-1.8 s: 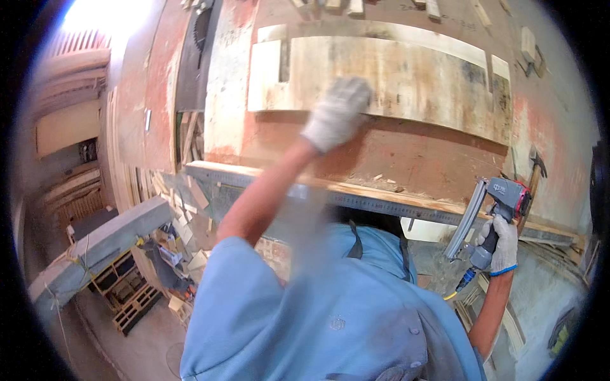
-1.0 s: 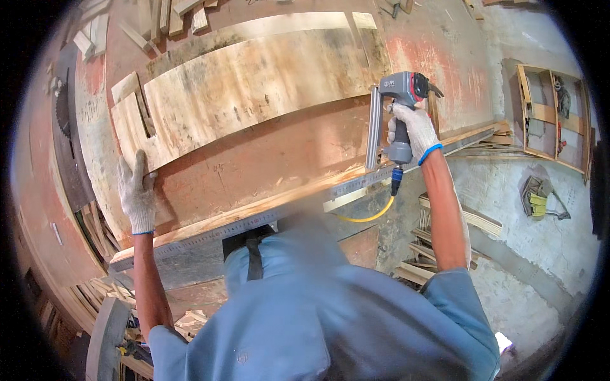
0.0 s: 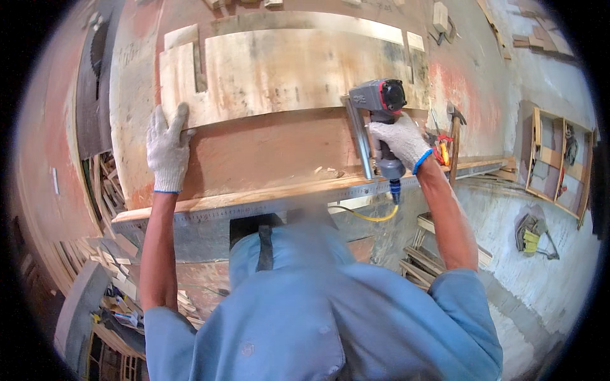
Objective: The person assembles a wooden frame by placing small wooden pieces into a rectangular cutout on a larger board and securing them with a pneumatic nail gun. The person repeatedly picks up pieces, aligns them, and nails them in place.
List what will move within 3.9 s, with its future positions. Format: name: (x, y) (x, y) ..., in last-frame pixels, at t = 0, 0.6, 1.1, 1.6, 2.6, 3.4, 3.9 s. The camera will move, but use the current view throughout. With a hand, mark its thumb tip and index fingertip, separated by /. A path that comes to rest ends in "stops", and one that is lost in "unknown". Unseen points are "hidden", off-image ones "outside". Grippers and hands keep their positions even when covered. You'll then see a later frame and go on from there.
gray and red pneumatic nail gun: (377, 112) (294, 115) (223, 122) (175, 134) (434, 124) (449, 123) (451, 133)
curved notched plywood board with brown streaks: (295, 74) (282, 66) (273, 66) (273, 66) (315, 75) (348, 89) (354, 121)
left hand: (186, 131)/(181, 104) (198, 129)/(190, 101) (205, 128)/(194, 100) (158, 161)/(144, 144) (225, 82)/(221, 61) (293, 50)/(273, 51) (273, 147)/(260, 142)
right hand: (370, 126)/(370, 127) (304, 136)/(311, 130) (248, 135)/(256, 131) (204, 144)/(215, 135) (433, 134)/(438, 131) (434, 128)/(439, 129) (446, 81)/(425, 88)

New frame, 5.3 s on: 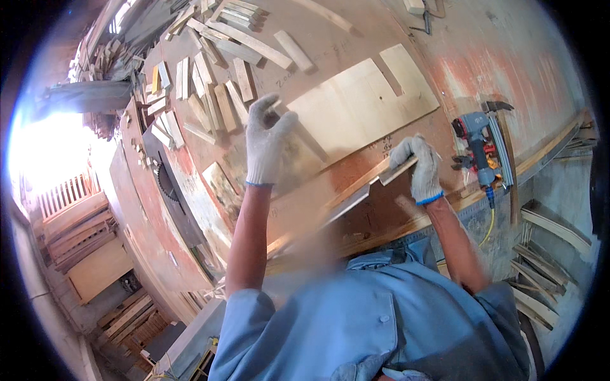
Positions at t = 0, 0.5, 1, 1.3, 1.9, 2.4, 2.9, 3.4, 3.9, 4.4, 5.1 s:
curved notched plywood board with brown streaks: (329, 211) (348, 212) (363, 210) (363, 214) (374, 205) (427, 191) (424, 187) (419, 187) (426, 182) (423, 178) (352, 177)
short wooden strip: (303, 133) (347, 145) (363, 138) (362, 145) (384, 144) (388, 167) (384, 170) (381, 170) (393, 159) (384, 158) hidden
left hand: (290, 113)/(278, 102) (318, 132)/(317, 137) (331, 134)/(331, 135) (330, 148)/(329, 148) (389, 145)/(381, 137) (411, 186)/(411, 152) (405, 181)/(405, 156) (403, 177)/(398, 158) (394, 173)/(398, 154) (387, 168)/(393, 151) (362, 112)/(358, 110)
right hand: (415, 139)/(399, 163) (404, 134)/(388, 142) (399, 136)/(391, 126) (404, 135)/(389, 129) (401, 137)/(386, 129) (401, 139)/(381, 148) (400, 144)/(380, 148) (393, 144)/(381, 152) (417, 139)/(395, 143) (400, 145)/(387, 146) (382, 139)/(381, 142)

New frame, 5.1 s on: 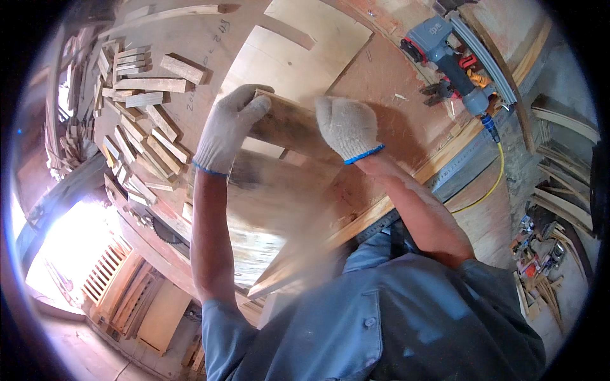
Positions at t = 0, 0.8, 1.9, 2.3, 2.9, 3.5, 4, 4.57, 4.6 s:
gray and red pneumatic nail gun: (448, 60) (448, 60) (452, 65) (441, 41) (454, 236) (450, 224) (453, 207) (463, 229) (462, 228)
curved notched plywood board with brown streaks: (272, 195) (276, 187) (350, 230) (343, 233) (338, 233) (340, 232) (341, 232) (340, 247) (339, 248)
left hand: (267, 98)/(270, 93) (274, 94)/(280, 97) (389, 165)/(384, 160) (393, 156)/(385, 154) (395, 156)/(389, 153) (398, 154)/(389, 150) (400, 157)/(391, 154) (410, 182)/(403, 177) (410, 183)/(402, 177)
right hand: (322, 106)/(325, 108) (332, 116)/(337, 117) (466, 111)/(482, 91) (450, 69)/(456, 41) (455, 267)/(455, 253) (448, 253)/(452, 242) (455, 238)/(456, 225) (459, 257)/(461, 238) (459, 259)/(461, 240)

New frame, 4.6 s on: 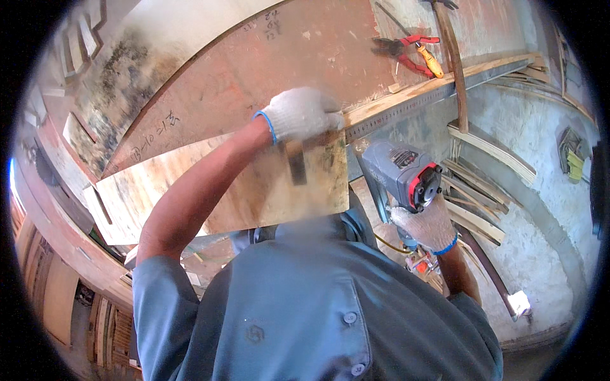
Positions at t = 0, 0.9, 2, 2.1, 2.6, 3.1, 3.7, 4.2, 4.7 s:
gray and red pneumatic nail gun: (398, 175) (378, 170) (349, 119) (340, 120) (341, 123) (341, 126) (340, 127) (336, 128) (336, 130)
curved notched plywood board with brown streaks: (238, 190) (221, 188) (160, 148) (158, 146) (163, 134) stops
left hand: (342, 117)/(328, 117) (309, 58)/(320, 82) (155, 84)/(156, 96) (155, 81)/(154, 88) outside outside unknown
right hand: (393, 211)/(394, 192) (363, 192)/(376, 183) (345, 146)/(345, 144) (338, 142)/(341, 141) (336, 146)/(338, 149) (334, 152)/(339, 157) (333, 150)/(336, 155) (326, 148)/(336, 153) (325, 150)/(331, 155)

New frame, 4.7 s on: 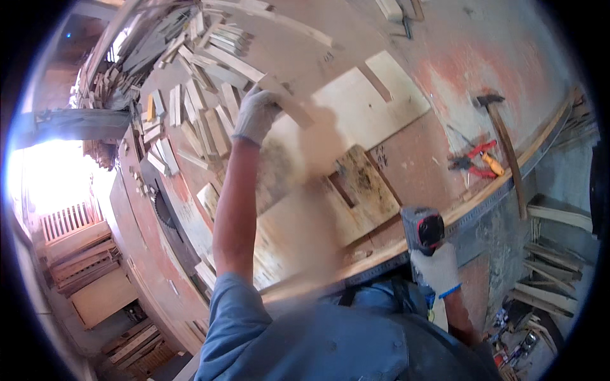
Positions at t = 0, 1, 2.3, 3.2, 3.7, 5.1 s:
gray and red pneumatic nail gun: (422, 238) (436, 234) (438, 260) (431, 267) (431, 266) (434, 262)
curved notched plywood board with brown streaks: (300, 217) (300, 217) (338, 269) (332, 273) (334, 272) (329, 265)
short wooden strip: (286, 101) (294, 166) (411, 234) (403, 236) (405, 235) (406, 229)
left hand: (275, 90)/(281, 80) (274, 164)/(282, 163) (367, 251)/(369, 236) (381, 251)/(388, 223) (382, 249)/(387, 223) (385, 242)/(387, 221)
right hand: (415, 252)/(419, 256) (426, 247)/(425, 251) (421, 283)/(423, 276) (412, 282)/(415, 280) (412, 281)/(414, 280) (417, 273)/(417, 267)

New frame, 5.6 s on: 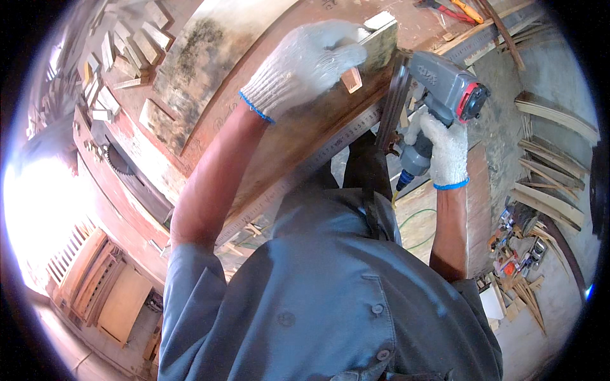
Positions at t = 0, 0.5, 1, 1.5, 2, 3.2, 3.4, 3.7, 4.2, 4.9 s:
gray and red pneumatic nail gun: (434, 97) (433, 95) (475, 117) (451, 165) (434, 157) (428, 151) (429, 149) (439, 145) stops
curved notched plywood board with brown streaks: (281, 133) (281, 133) (272, 125) (295, 149) (293, 144) (291, 155) (294, 155) (287, 153) (286, 161) (286, 160)
left hand: (358, 57)/(354, 39) (361, 51)/(355, 36) (326, 19)/(329, 27) (380, 70)/(380, 73) (373, 67)/(375, 73) (383, 86)/(383, 88) (384, 84)/(381, 90) (349, 66)/(342, 69) (329, 118)/(319, 118) (332, 112)/(321, 118)
right hand: (419, 113)/(416, 106) (419, 111)/(415, 107) (463, 148)/(456, 123) (439, 202)/(440, 182) (423, 187)/(427, 179) (407, 173)/(413, 167) (409, 172)/(415, 166) (416, 168)/(423, 159) (426, 169)/(429, 155) (418, 169)/(423, 162)

